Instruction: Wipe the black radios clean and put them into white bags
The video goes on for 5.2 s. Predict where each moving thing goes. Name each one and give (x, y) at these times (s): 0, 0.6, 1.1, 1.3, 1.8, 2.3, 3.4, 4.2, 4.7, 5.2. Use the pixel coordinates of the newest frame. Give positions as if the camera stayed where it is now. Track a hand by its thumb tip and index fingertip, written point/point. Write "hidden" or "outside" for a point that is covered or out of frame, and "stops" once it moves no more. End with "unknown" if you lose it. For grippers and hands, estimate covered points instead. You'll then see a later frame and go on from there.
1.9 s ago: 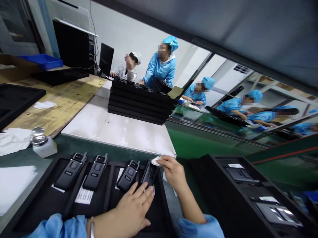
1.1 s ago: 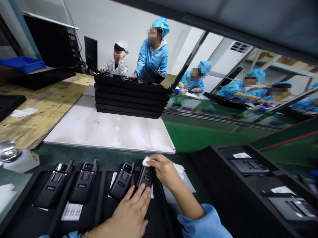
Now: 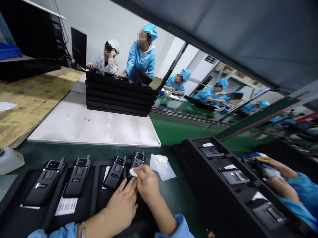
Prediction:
white wiping cloth: (133, 172) (170, 191) stops
white wiping cloth: (162, 160) (162, 160) (164, 161) (147, 177) (111, 204) (101, 206) (66, 208) (76, 209) (80, 206) (87, 208)
left hand: (140, 204)/(139, 188) (139, 205)/(141, 189) (136, 202)/(142, 188) (138, 188)/(137, 178) (109, 196)/(112, 187) (101, 195)/(100, 200) (55, 194)/(56, 203) (66, 198)/(70, 194) (73, 210)/(83, 207) (86, 214)/(89, 210)
right hand: (141, 174)/(133, 171) (172, 174)/(175, 167) (165, 160)/(164, 161) (150, 178)/(149, 175) (122, 189)/(121, 190) (109, 198)/(112, 196) (93, 190)/(96, 187) (98, 195)/(101, 187) (98, 193)/(99, 186) (106, 191)/(103, 189)

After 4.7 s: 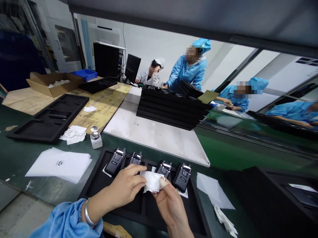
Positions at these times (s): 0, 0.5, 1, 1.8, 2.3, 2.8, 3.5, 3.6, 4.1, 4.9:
white wiping cloth: (153, 181) (159, 183) (159, 185) (154, 185) (154, 187) (142, 171) (112, 173) (109, 170) (97, 136) (94, 137)
left hand: (143, 183)/(149, 185) (156, 189)/(157, 187) (153, 189)/(152, 191) (153, 180)/(151, 166) (142, 186)/(144, 187) (137, 178)/(142, 175) (111, 170)/(112, 174) (107, 169)/(111, 169) (115, 186)/(112, 186) (116, 185)/(110, 186)
right hand: (162, 178)/(159, 175) (168, 180)/(162, 179) (166, 188)/(159, 180) (165, 189)/(161, 181) (162, 190)/(162, 186) (141, 182)/(143, 173) (117, 175)/(113, 171) (114, 176)/(111, 171) (99, 137)/(97, 137) (95, 138)/(91, 140)

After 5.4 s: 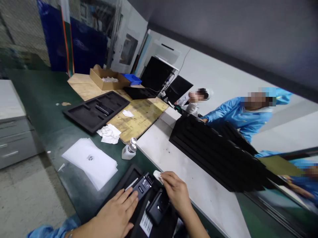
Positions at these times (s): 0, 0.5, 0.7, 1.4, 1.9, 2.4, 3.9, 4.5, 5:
white wiping cloth: (158, 176) (155, 186) (153, 174) (140, 183) (139, 184) (178, 194) outside outside outside
left hand: (129, 223)/(139, 200) (127, 214)/(140, 200) (127, 214)/(141, 200) (127, 216)/(139, 201) (128, 216)/(138, 202) outside/(158, 227) outside outside outside
right hand: (163, 176)/(158, 176) (166, 186)/(157, 189) (162, 177)/(153, 177) (150, 189)/(140, 185) (150, 192)/(140, 188) (187, 200)/(178, 198) outside outside outside

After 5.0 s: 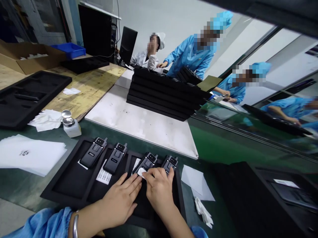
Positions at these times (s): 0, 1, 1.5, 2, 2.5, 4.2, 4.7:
white wiping cloth: (142, 172) (171, 151) (180, 157) (184, 162) (186, 165) (194, 183) (194, 183)
left hand: (133, 201)/(143, 183) (171, 213)/(175, 188) (168, 206)/(173, 186) (168, 206)/(173, 186) (168, 205)/(173, 186) (137, 178)/(141, 163) (91, 159)/(88, 145)
right hand: (150, 175)/(142, 173) (179, 152)/(171, 152) (190, 158)/(178, 158) (194, 162)/(183, 164) (194, 166)/(185, 167) unknown

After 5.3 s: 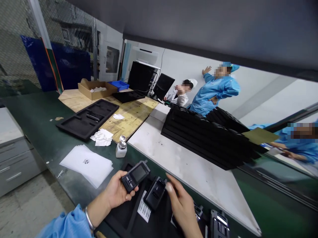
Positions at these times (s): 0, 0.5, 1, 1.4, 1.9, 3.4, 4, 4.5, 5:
black radio: (135, 177) (133, 179) (134, 171) (135, 167) stops
black radio: (156, 193) (156, 193) (156, 193) (156, 193) (160, 190) (162, 186) (158, 185) stops
left hand: (128, 172)/(136, 180) (124, 174)/(133, 182) (120, 180)/(125, 179) (135, 208)/(138, 187) (157, 205)/(156, 175) (144, 213)/(149, 209) (143, 214)/(149, 214) (173, 232)/(176, 212) (195, 229)/(185, 191)
right hand: (167, 185)/(165, 177) (136, 157)/(141, 164) (134, 152)/(140, 157) (166, 169)/(166, 174) (175, 211)/(171, 211) (154, 181)/(166, 192) (167, 188)/(178, 193) outside/(210, 237) outside/(209, 236)

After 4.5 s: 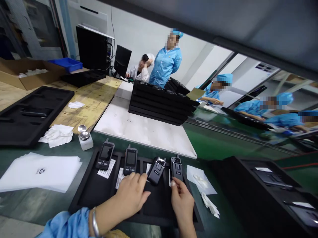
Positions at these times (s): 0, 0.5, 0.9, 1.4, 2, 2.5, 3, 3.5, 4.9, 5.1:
black radio: (157, 171) (165, 169) (175, 181) (153, 163) (159, 163) stops
black radio: (176, 169) (176, 169) (176, 169) (176, 169) (175, 168) (182, 184) (184, 192) (178, 188) (176, 167) (176, 167)
white wiping cloth: (210, 205) (210, 205) (210, 205) (210, 205) (210, 205) (210, 205) (210, 205) (210, 205) (208, 201) (203, 196)
left hand: (146, 191)/(146, 175) (161, 179)/(151, 156) (165, 200)/(155, 168) (147, 211)/(154, 199) (143, 204)/(153, 199) (157, 177)/(157, 169) (187, 178)/(187, 181) (180, 169)/(179, 171) (177, 210)/(178, 192) (183, 209)/(182, 186)
right hand: (173, 181)/(172, 178) (175, 182)/(171, 178) (171, 180)/(166, 172) (147, 163)/(156, 165) (172, 173)/(181, 168) (199, 193)/(181, 183) (201, 201)/(182, 186) (176, 195)/(190, 179) (219, 204)/(215, 199) (216, 205)/(208, 199)

